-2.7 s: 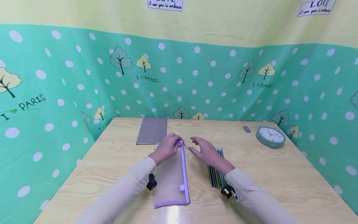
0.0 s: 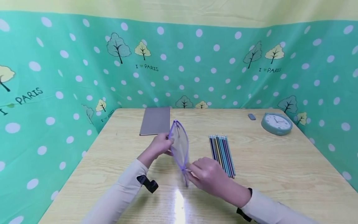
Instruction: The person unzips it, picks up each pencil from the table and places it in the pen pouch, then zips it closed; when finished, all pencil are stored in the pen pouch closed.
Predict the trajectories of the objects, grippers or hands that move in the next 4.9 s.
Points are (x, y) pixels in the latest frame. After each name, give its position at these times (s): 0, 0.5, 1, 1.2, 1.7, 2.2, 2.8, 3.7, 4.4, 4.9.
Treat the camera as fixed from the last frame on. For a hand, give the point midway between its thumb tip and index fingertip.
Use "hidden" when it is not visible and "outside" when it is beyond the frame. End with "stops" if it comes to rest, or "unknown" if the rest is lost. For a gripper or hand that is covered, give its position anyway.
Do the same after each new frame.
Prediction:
translucent purple zip pouch: (180, 151) (181, 148) (188, 146) (187, 145) (186, 148) (186, 149) (185, 143) (182, 144) stops
teal pencil: (231, 156) (231, 156) (229, 156) (228, 156) (200, 133) (169, 131) (182, 123) hidden hidden hidden
right hand: (185, 169) (227, 144) (227, 146) (228, 144) (210, 116) (182, 116) (185, 123) (195, 119) (222, 139) (220, 142)

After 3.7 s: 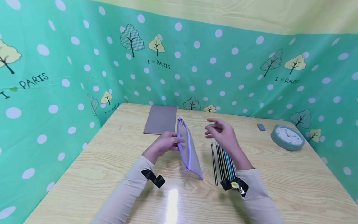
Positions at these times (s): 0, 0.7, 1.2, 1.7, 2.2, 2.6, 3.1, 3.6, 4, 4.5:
dark red pencil: (236, 169) (236, 169) (234, 168) (234, 157) (213, 136) (203, 132) (196, 141) (197, 140) hidden hidden
right hand: (207, 125) (230, 147) (228, 150) (231, 137) (226, 113) (219, 115) (201, 123) (195, 128) (194, 128) (208, 127)

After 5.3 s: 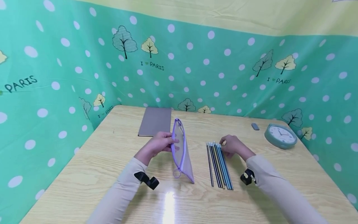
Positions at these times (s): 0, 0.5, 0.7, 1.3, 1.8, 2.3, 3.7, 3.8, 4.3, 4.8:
dark blue pencil: (227, 167) (227, 167) (228, 165) (217, 143) (207, 133) (194, 135) hidden hidden hidden hidden
right hand: (220, 149) (219, 148) (222, 145) (223, 120) (220, 112) (207, 117) (197, 124) (200, 124) (218, 143) (216, 148)

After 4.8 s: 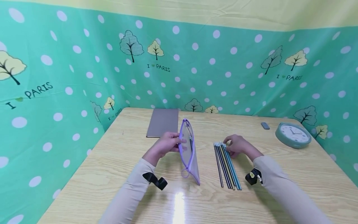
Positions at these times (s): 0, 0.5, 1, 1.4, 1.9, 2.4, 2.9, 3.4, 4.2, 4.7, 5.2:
light blue striped pencil: (233, 167) (234, 168) (237, 166) (225, 150) (206, 140) (199, 140) (198, 140) (197, 138) hidden hidden hidden
right hand: (224, 148) (225, 149) (229, 143) (228, 127) (218, 118) (209, 119) (200, 125) (195, 129) (220, 129) (224, 143) (222, 146)

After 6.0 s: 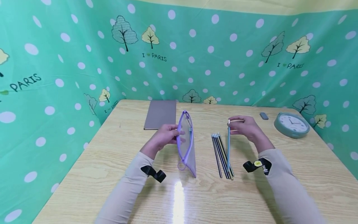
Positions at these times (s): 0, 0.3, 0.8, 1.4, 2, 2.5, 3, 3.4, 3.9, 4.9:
turquoise pencil: (229, 147) (220, 137) (203, 129) (197, 132) (197, 131) (195, 130) hidden hidden hidden hidden
black pencil: (226, 156) (226, 156) (226, 156) (226, 156) (226, 156) (226, 156) (226, 156) (226, 156) (227, 157) (228, 143)
right hand: (227, 123) (225, 114) (218, 108) (207, 110) (197, 117) (194, 120) (214, 116) (221, 133) (217, 137) (228, 119)

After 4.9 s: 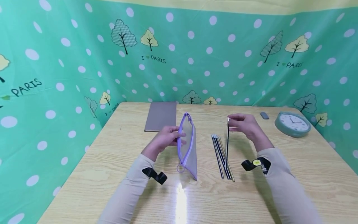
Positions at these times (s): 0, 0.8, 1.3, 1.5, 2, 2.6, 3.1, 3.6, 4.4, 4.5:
black pencil: (228, 143) (212, 123) (201, 132) (199, 134) (202, 131) hidden hidden hidden hidden hidden
yellow pencil: (226, 159) (226, 159) (226, 159) (226, 159) (226, 159) (226, 159) (226, 159) (226, 159) (226, 149) (225, 146)
right hand: (227, 120) (230, 104) (213, 109) (210, 110) (203, 116) (202, 117) (215, 124) (218, 140) (222, 127) (223, 123)

